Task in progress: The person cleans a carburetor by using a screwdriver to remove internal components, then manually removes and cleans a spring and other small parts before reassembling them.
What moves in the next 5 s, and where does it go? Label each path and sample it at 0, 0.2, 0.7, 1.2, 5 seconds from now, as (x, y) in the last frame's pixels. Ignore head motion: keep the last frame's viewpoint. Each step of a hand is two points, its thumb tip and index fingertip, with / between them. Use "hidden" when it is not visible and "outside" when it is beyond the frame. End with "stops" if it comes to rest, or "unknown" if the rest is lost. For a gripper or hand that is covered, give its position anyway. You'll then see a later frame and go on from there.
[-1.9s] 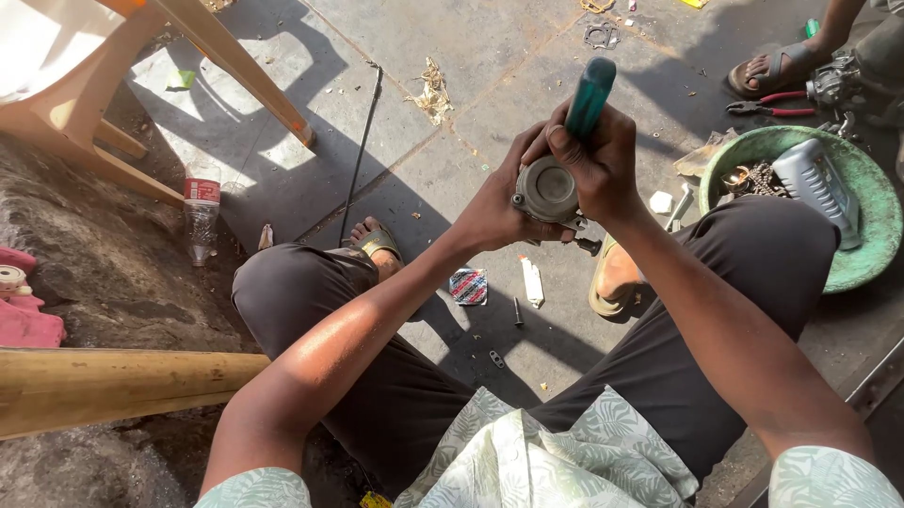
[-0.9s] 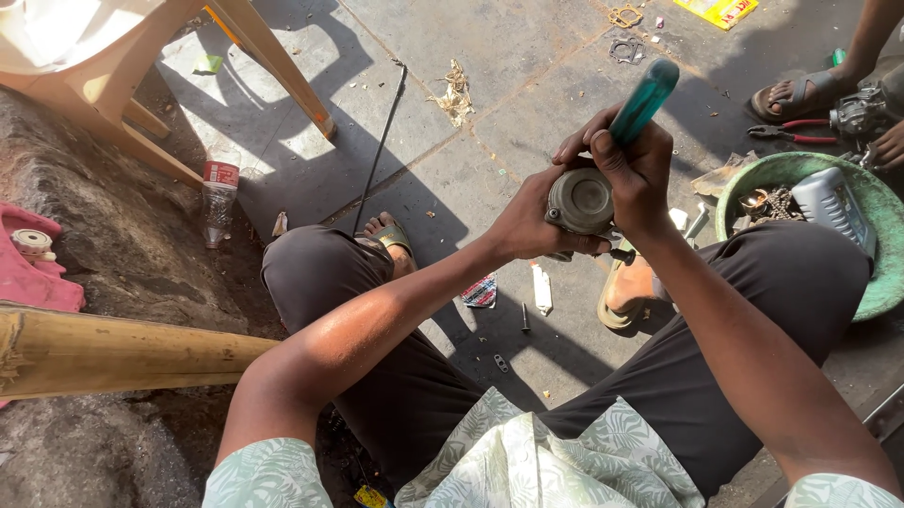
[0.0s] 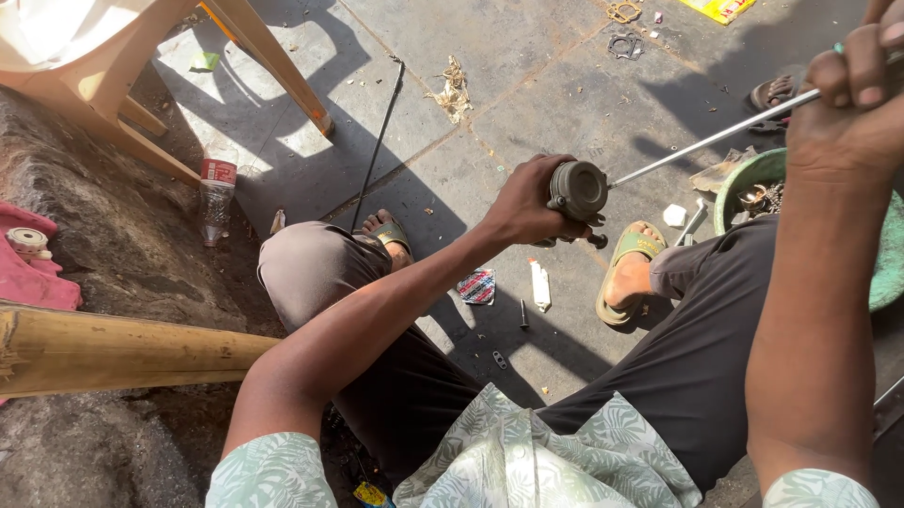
grey metal carburetor: (573, 198) (565, 198) (571, 219) (569, 219) (576, 228)
long green-handled screwdriver: (784, 109) (787, 116) (769, 105) (746, 108) hidden
left hand: (584, 236)/(586, 172) (572, 231)/(569, 184) (578, 251)/(576, 209) (576, 248)/(575, 208) (576, 258)/(577, 220)
right hand: outside/(892, 75) outside outside/(878, 51) outside/(843, 62) unknown

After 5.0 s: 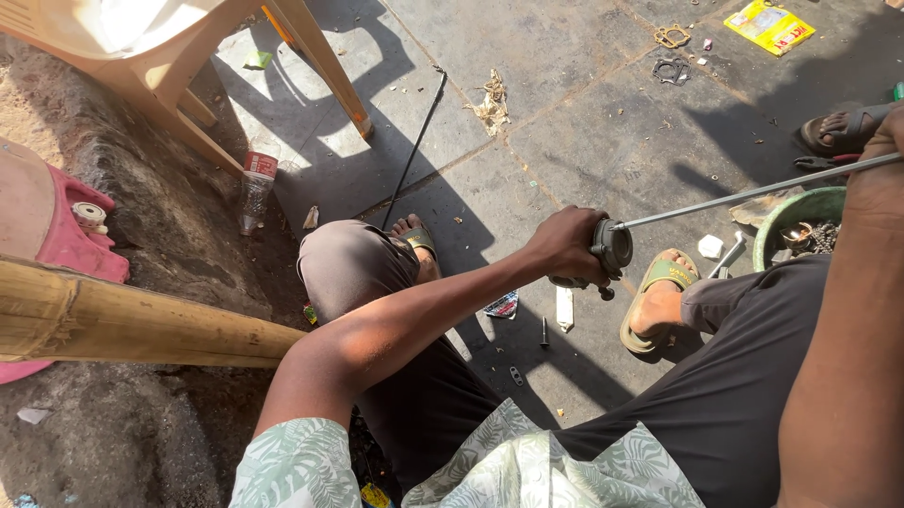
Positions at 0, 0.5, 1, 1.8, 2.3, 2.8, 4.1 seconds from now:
grey metal carburetor: (605, 251) (602, 248) (602, 232) (607, 206) (606, 205) (597, 209) (585, 229)
long green-handled screwdriver: hidden hidden (822, 176) (793, 163) (790, 160) (826, 147) (815, 167)
left hand: (602, 281)/(606, 244) (598, 277)/(602, 240) (605, 262)/(602, 223) (607, 235)/(608, 192) (605, 238)/(606, 195) (592, 236)/(588, 201) (580, 250)/(577, 227)

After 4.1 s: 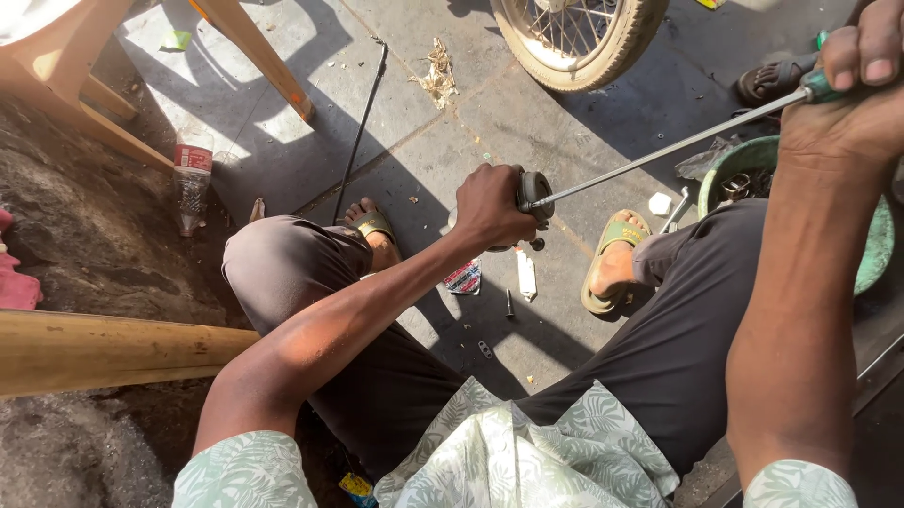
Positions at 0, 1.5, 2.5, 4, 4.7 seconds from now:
grey metal carburetor: (531, 203) (530, 180) (534, 181) (544, 180) (550, 151)
long green-handled screwdriver: (749, 116) (732, 68) (703, 78) (784, 101) (613, 127)
left hand: (529, 225)/(523, 202) (536, 210)/(529, 174) (541, 214)/(536, 172) (556, 217)/(560, 161) (570, 180)/(561, 115)
right hand: outside/(900, 76) (881, 8)/(868, 16) (752, 28)/(778, 13) outside/(825, 24) (583, 129)/(588, 117)

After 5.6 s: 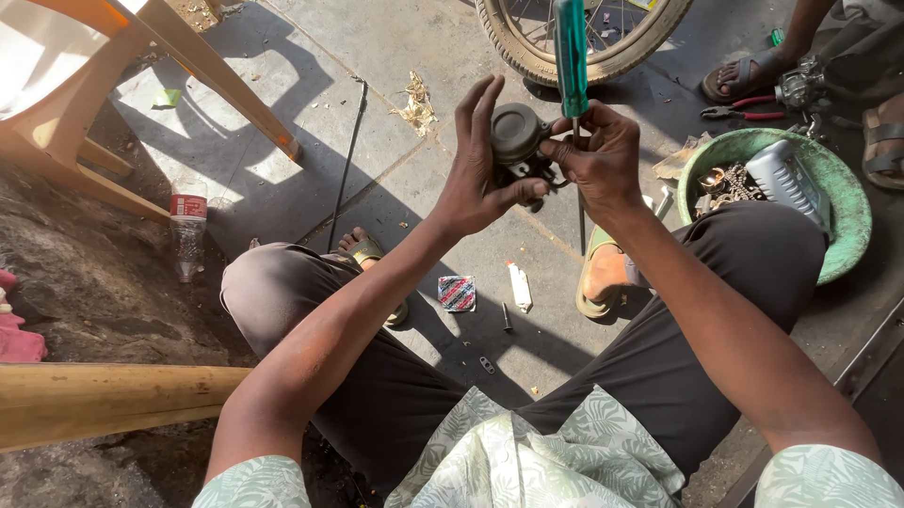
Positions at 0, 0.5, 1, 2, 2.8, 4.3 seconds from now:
grey metal carburetor: (520, 150) (509, 159) (505, 157) (525, 177) (512, 172) (510, 203)
long green-handled screwdriver: (576, 127) (575, 144) (578, 147) (582, 157) (570, 168) (712, 105)
left hand: (546, 194)/(498, 84) (540, 183)/(465, 82) (531, 169)/(472, 77) (543, 209)/(517, 97) (545, 196)/(507, 119) (510, 224)/(510, 184)
right hand: (543, 146)/(557, 129) (538, 150)/(546, 139) (533, 142)/(539, 127) (540, 187)/(539, 144) (522, 188)/(529, 159) (866, 56)/(788, 79)

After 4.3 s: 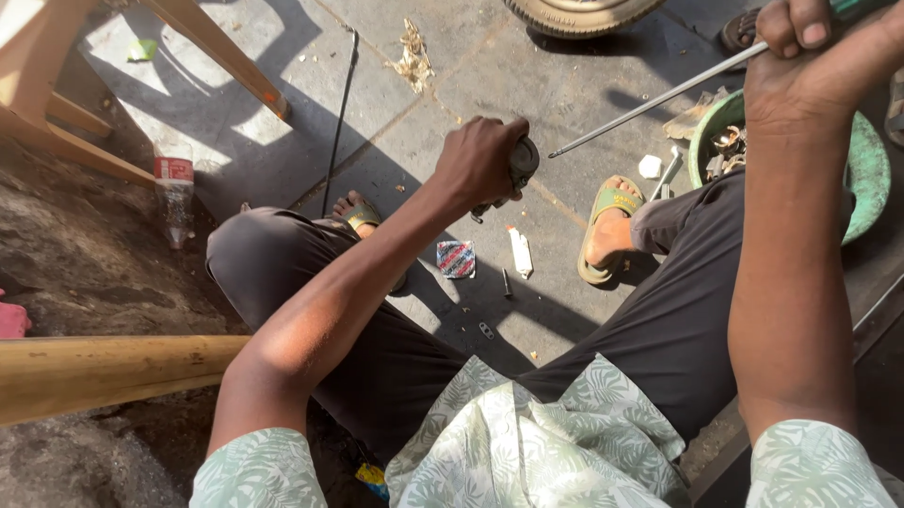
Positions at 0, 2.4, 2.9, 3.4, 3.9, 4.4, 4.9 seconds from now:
grey metal carburetor: (516, 167) (515, 172) (514, 221) (523, 163) (518, 169) (518, 164) (521, 172)
long green-handled screwdriver: (742, 58) hidden (685, 126) (654, 60) (650, 58) (643, 46) (653, 33)
left hand: (515, 188)/(516, 145) (506, 183)/(519, 147) (498, 234)/(522, 203) (519, 185)/(528, 138) (519, 192)/(524, 143) (524, 192)/(523, 143) (530, 200)/(527, 153)

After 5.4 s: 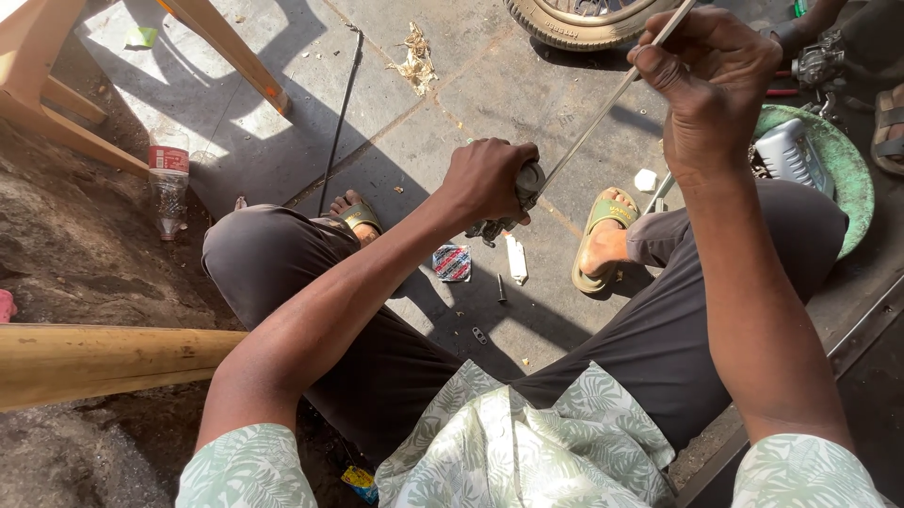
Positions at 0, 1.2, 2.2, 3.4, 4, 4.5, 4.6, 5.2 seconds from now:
grey metal carburetor: (518, 190) (523, 180) (532, 167) (535, 154) (547, 138) stops
long green-handled screwdriver: (650, 52) (646, 60) (660, 60) (689, 51) (705, 33) (711, 28) (713, 26) (732, 24)
left hand: (524, 219)/(523, 173) (528, 213)/(535, 154) (537, 193)/(540, 133) (538, 177)/(541, 126) (541, 150)/(556, 130) stops
right hand: (640, 46)/(655, 26) (661, 40)/(669, 27) (685, 19)/(695, 20) (749, 17)/(754, 23) (814, 5)/(821, 6) (783, 11)/(790, 40) (780, 7)/(789, 29) outside/(794, 4)

